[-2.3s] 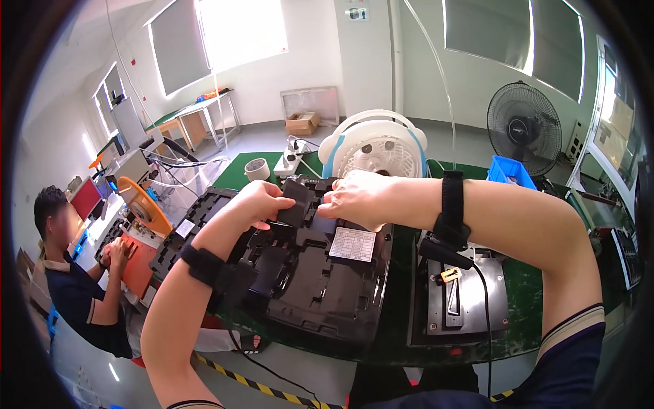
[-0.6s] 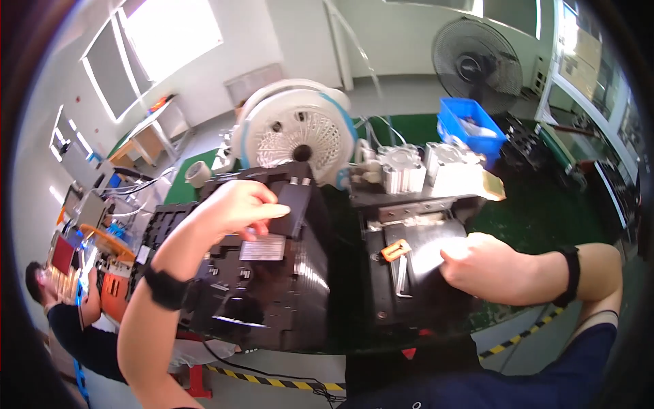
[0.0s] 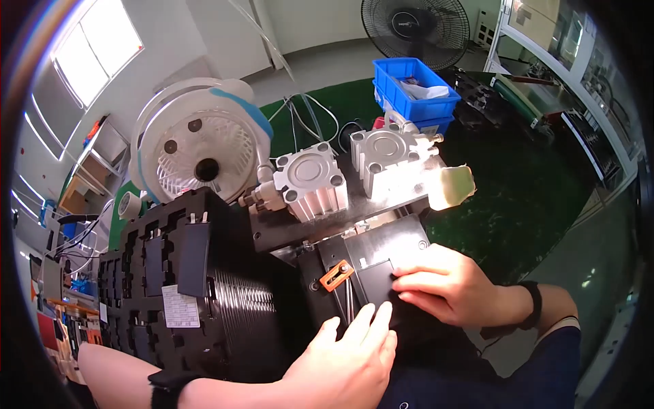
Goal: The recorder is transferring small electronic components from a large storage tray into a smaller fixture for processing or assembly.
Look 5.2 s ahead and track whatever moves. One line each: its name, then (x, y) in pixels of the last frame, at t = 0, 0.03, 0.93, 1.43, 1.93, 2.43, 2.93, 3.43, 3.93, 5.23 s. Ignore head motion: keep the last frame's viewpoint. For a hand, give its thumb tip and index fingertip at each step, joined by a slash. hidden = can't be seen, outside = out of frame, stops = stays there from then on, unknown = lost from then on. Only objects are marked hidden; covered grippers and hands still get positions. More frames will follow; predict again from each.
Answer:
flat black battery cell with tabs: (377, 286) (376, 284) (369, 278) (372, 265) (373, 263) (367, 256) (390, 252) (397, 285) (394, 284) hidden
left hand: (350, 395)/(384, 358) (354, 390)/(387, 348) (364, 373)/(390, 328) (366, 377)/(381, 308) (365, 375)/(376, 304) (356, 338)/(372, 295) (369, 366)/(391, 305) (389, 293)/(369, 308) (385, 288)/(369, 303) (198, 237)/(172, 253)
right hand: (407, 300)/(401, 288) (403, 295)/(395, 282) (395, 280)/(386, 257) (400, 313)/(398, 286) (391, 298)/(392, 258) (392, 298)/(396, 259) (407, 297)/(416, 264) (400, 280)/(382, 255) (397, 273)/(382, 256) (410, 262)/(405, 261)

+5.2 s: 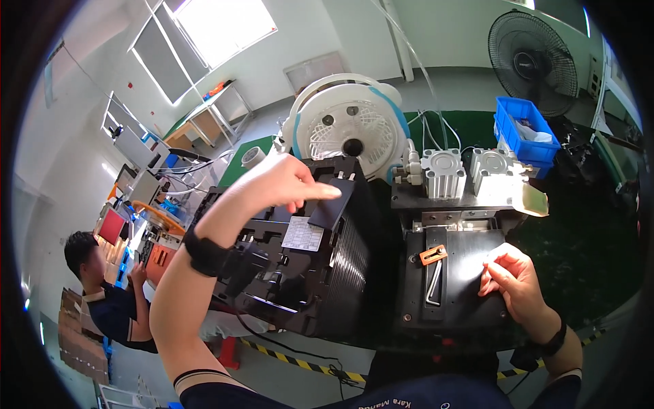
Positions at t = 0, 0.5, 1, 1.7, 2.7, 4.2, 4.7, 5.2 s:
flat black battery cell with tabs: (332, 204) (363, 252) (460, 286) (453, 272) (459, 257) (461, 259) (479, 271) (364, 168)
left hand: (334, 193)/(302, 201) (347, 263)/(319, 267) (453, 289)/(434, 293) (424, 350)/(457, 310) (429, 335)/(463, 280) (446, 318)/(464, 277) (468, 288)/(452, 287) (360, 177)/(346, 192)
right hand: (488, 267)/(484, 266) (498, 298)/(493, 294) (472, 343)/(475, 306) (462, 275)/(461, 254) (466, 298)/(475, 263) (466, 296)/(475, 258) (488, 282)/(504, 251) (490, 277)/(493, 264)

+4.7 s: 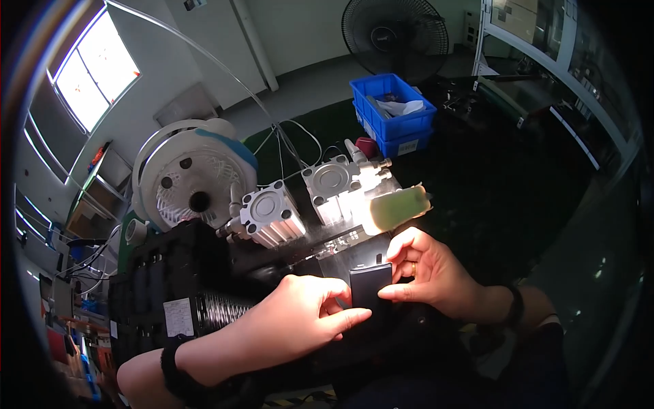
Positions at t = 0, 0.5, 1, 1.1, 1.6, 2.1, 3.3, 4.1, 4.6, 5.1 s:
flat black battery cell with tabs: (371, 290) (156, 271) (166, 271) (170, 276) (176, 274) (172, 275) (177, 277) stops
flat black battery cell with tabs: (159, 289) (159, 289) (159, 289) (159, 289) (159, 289) (159, 289) (159, 289) (160, 284) (168, 285) (382, 290)
left hand: (361, 318)/(345, 318) (180, 260)/(180, 275) (171, 261)/(163, 272) (177, 263)/(167, 276) (178, 261)/(170, 269) (179, 249)/(174, 254) (165, 268)/(145, 281) (170, 273)/(148, 292) (175, 283)/(180, 294) (139, 344)/(133, 344)
right hand: (385, 299)/(393, 259) (388, 288)/(387, 274) (379, 297)/(381, 287) (380, 296)/(382, 287) (382, 294)/(386, 288) (383, 295)/(387, 288) (385, 294)/(388, 288) (385, 296)/(387, 289) (379, 302)/(359, 296) (385, 289)/(399, 294)

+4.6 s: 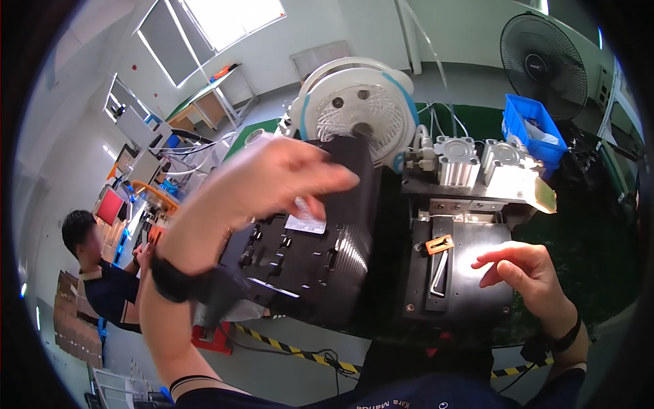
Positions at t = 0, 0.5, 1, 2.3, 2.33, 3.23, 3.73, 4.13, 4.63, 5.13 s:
flat black battery cell with tabs: (342, 174) (487, 272) (469, 271) (466, 252) (466, 253) (465, 259) (467, 243) (467, 255) (469, 243) (490, 261)
flat black battery cell with tabs: hidden (236, 248) (235, 247) (307, 194) stops
left hand: (346, 176)/(334, 192) (238, 227)/(227, 226) (245, 246)/(217, 246) (426, 320)/(458, 289) (428, 319)/(460, 287) (432, 322)/(453, 293) (422, 315)/(457, 266) (437, 302)/(447, 275) (427, 307)/(464, 261) (472, 279)/(460, 272)
right hand: (496, 271)/(481, 261) (493, 270)/(499, 281) (482, 299)/(488, 290) (465, 269)/(463, 248) (465, 270)/(463, 249) (470, 283)/(476, 252) (469, 285)/(479, 251) (467, 288)/(480, 246) (468, 290)/(479, 250) (493, 278)/(508, 248)

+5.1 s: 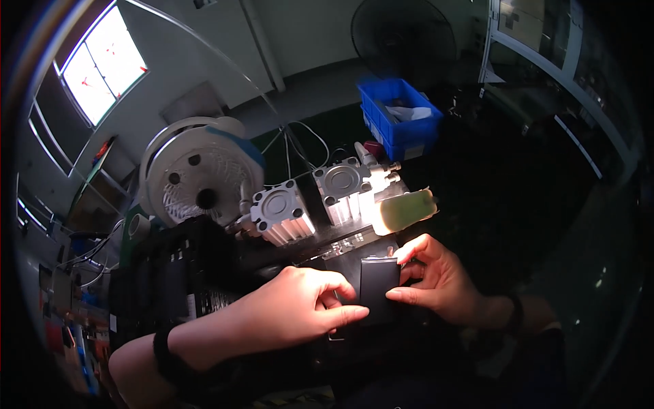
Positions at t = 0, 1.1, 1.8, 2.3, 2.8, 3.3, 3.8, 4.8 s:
flat black battery cell with tabs: (378, 289) (151, 347) (151, 347) hidden hidden hidden hidden hidden
flat black battery cell with tabs: (176, 286) (176, 286) (178, 282) (320, 330) (362, 304) (348, 296) stops
left hand: (361, 318)/(351, 310) (148, 312)/(140, 323) (190, 276)/(173, 284) (311, 329)/(283, 345) (320, 333)/(310, 326) (333, 391)/(358, 335) (341, 379)/(354, 334) (335, 389)/(354, 330)
right hand: (393, 299)/(398, 263) (382, 304)/(377, 294) (381, 313)/(378, 302) (408, 304)/(399, 290) (396, 338)/(383, 310) (366, 297)/(356, 282) (368, 294)/(353, 277) (385, 336)/(377, 300)

